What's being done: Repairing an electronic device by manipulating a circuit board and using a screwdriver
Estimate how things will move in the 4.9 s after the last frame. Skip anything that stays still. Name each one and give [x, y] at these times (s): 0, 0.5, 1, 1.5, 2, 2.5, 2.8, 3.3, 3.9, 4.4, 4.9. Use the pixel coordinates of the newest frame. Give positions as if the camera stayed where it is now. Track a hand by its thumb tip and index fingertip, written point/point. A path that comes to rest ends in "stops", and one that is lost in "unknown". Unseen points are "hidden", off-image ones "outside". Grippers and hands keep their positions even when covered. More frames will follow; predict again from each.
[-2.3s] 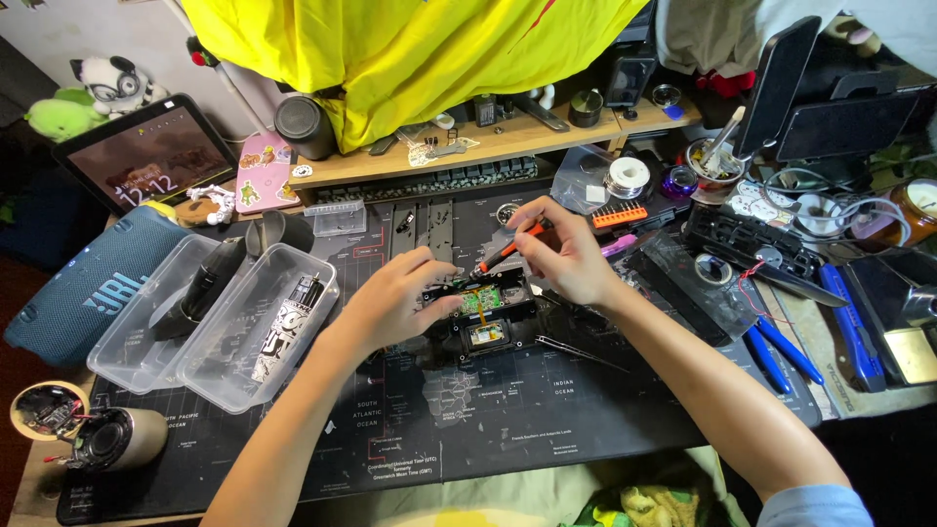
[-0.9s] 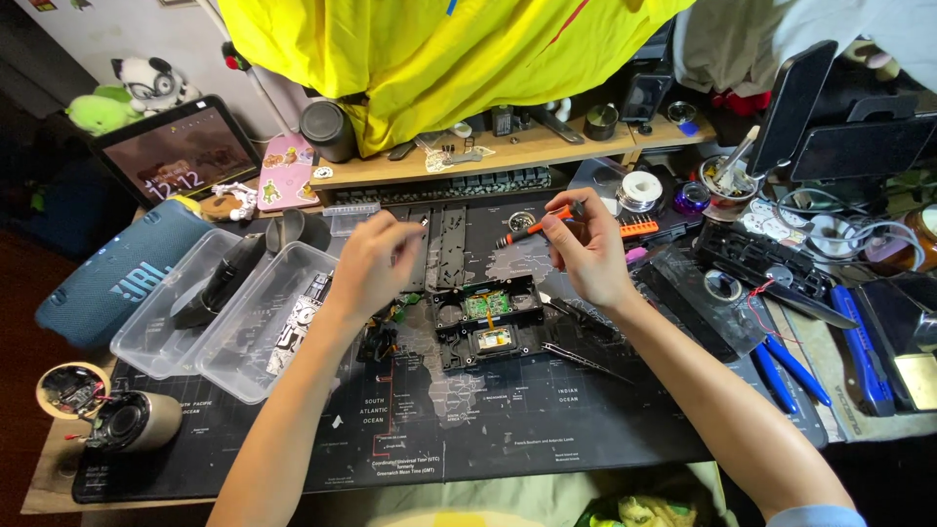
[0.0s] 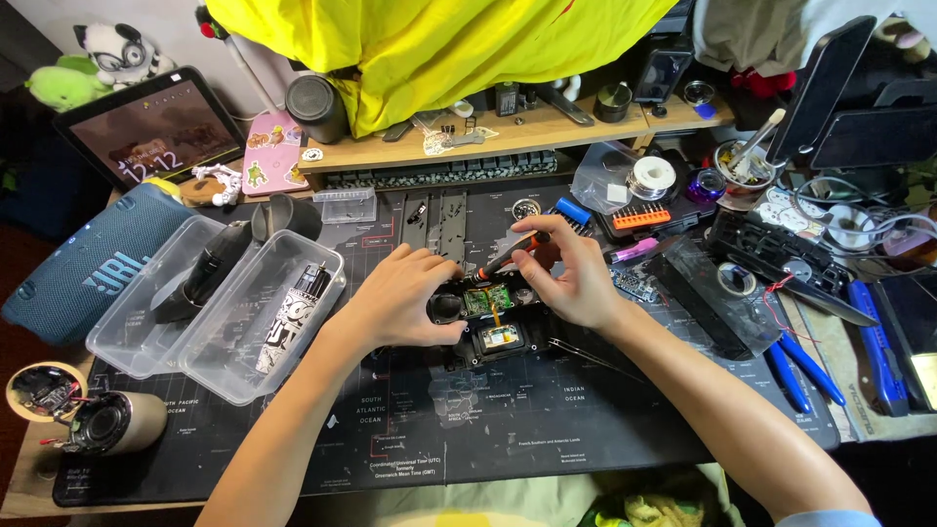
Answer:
left hand: [465, 326]/[457, 280] [467, 325]/[463, 279] [472, 330]/[464, 281] [472, 331]/[465, 282] [475, 330]/[465, 285] [475, 333]/[467, 287] stops
right hand: [516, 256]/[515, 229] [525, 245]/[523, 212] [528, 238]/[526, 206] [525, 238]/[525, 205] [509, 259]/[511, 206] [504, 250]/[512, 187] [504, 255]/[508, 193] [501, 257]/[511, 196] stops

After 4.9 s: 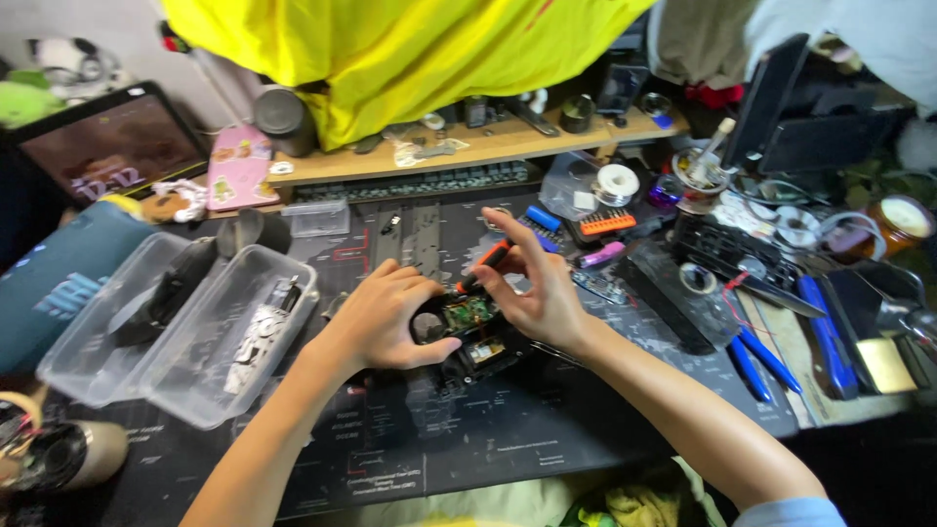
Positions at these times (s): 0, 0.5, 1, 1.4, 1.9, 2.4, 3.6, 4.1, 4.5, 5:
orange and black screwdriver: [488, 262] [483, 264] [486, 262] [484, 261] [484, 267] [482, 267] [481, 278] [484, 277] stops
right hand: [476, 272]/[486, 207] [482, 271]/[486, 209] [485, 265]/[493, 206] [489, 267]/[488, 206] [481, 267]/[478, 214] [485, 273]/[475, 221] [486, 278]/[475, 246] [496, 266]/[487, 254] stops

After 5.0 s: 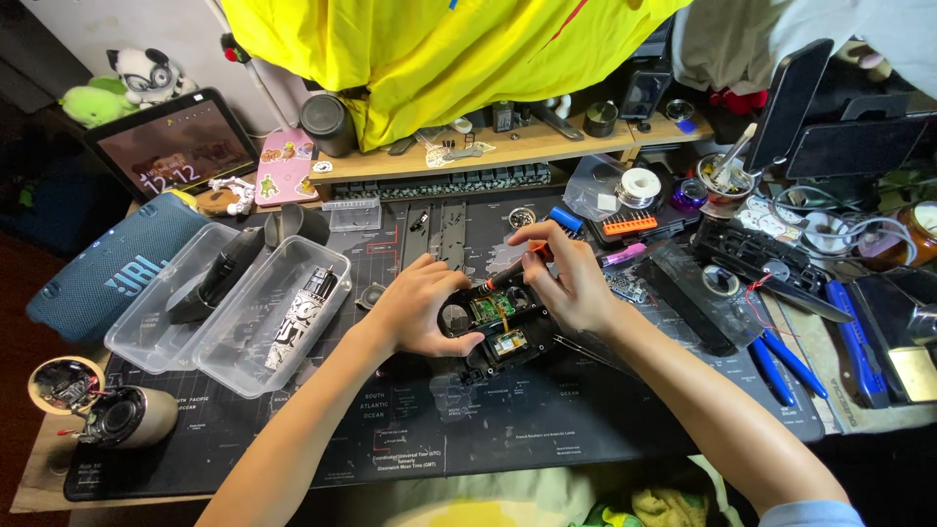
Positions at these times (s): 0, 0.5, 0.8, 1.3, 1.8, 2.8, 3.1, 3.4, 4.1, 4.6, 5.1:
right hand: [527, 257]/[513, 245] [531, 262]/[516, 246] [535, 261]/[517, 243] [530, 252]/[514, 243] [536, 257]/[515, 238] [540, 244]/[519, 222] [541, 248]/[519, 224] [526, 246]/[517, 229] [519, 256]/[506, 242] [524, 262]/[510, 237] [521, 243]/[510, 231]

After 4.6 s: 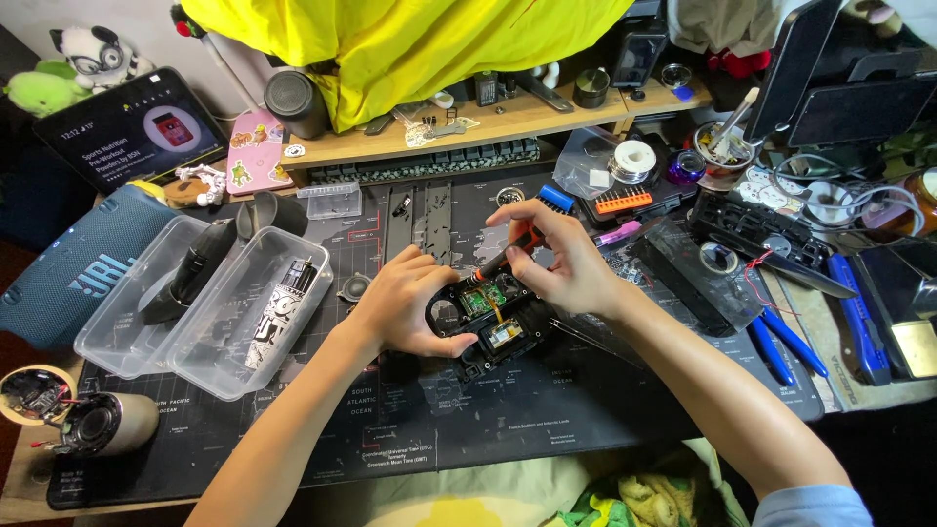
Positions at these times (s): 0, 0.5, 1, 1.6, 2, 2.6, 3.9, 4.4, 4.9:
right hand: [510, 249]/[494, 223] [506, 229]/[494, 216] [512, 233]/[499, 220] [514, 240]/[499, 220] [517, 247]/[498, 224] [516, 236]/[497, 216] [526, 245]/[501, 215] [522, 233]/[502, 207] [520, 246]/[499, 209]

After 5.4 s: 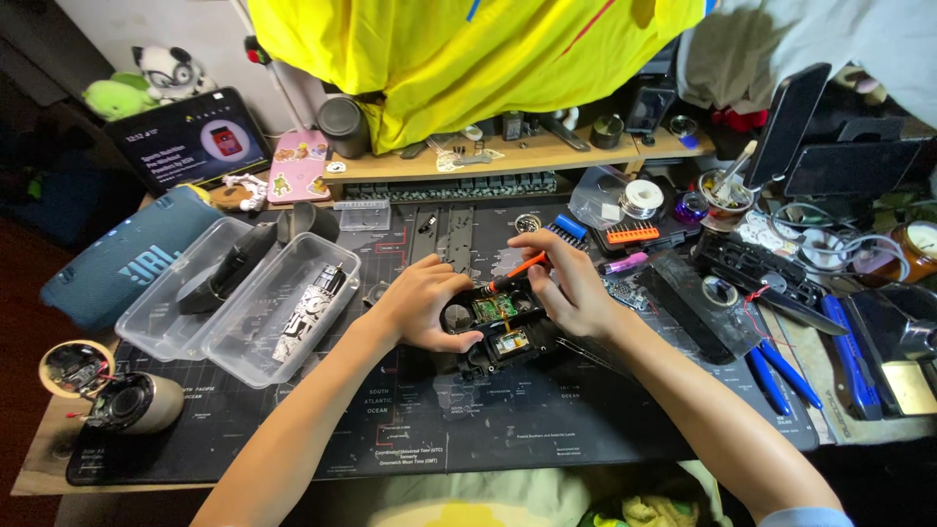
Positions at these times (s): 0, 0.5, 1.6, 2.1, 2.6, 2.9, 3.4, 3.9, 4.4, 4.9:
orange and black screwdriver: [518, 269] [515, 269] [517, 251] [521, 238] [524, 230] [537, 235] [549, 252] [556, 264] [531, 288] [511, 306]
left hand: [482, 341]/[467, 295] [477, 335]/[467, 291] [477, 318]/[471, 274] [442, 242]/[434, 255] [421, 234]/[418, 227] [426, 231]/[421, 224] [467, 329]/[453, 283] [467, 316]/[466, 279] [473, 318]/[461, 287] [478, 324]/[458, 287]
right hand: [534, 265]/[512, 239] [530, 260]/[513, 241] [547, 233]/[532, 217] [546, 232]/[533, 218] [553, 226]/[543, 213] [557, 227]/[554, 204] [560, 224]/[557, 211] [563, 239]/[564, 236] [547, 277]/[550, 271] [512, 307]/[523, 303]

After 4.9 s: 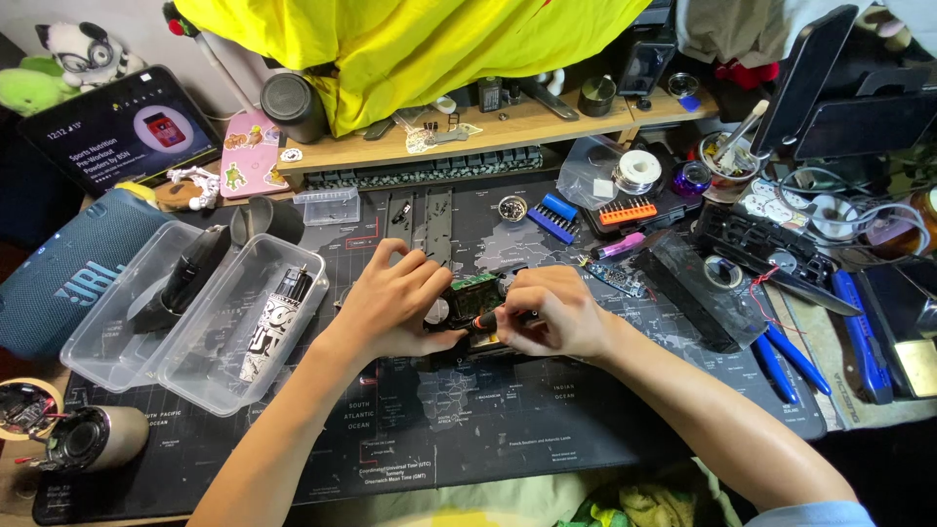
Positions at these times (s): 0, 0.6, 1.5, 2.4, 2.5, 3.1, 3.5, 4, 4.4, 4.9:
orange and black screwdriver: [495, 318] [486, 316] [474, 319] hidden hidden hidden hidden hidden [486, 315] [470, 307]
right hand: [495, 318]/[508, 314] [491, 312]/[503, 314] [478, 326]/[473, 321] [465, 352]/[448, 343] [477, 328]/[462, 320] [480, 331]/[460, 324] [485, 322]/[459, 318] [473, 335]/[455, 325] [470, 316]/[487, 291] [458, 316]/[460, 279]

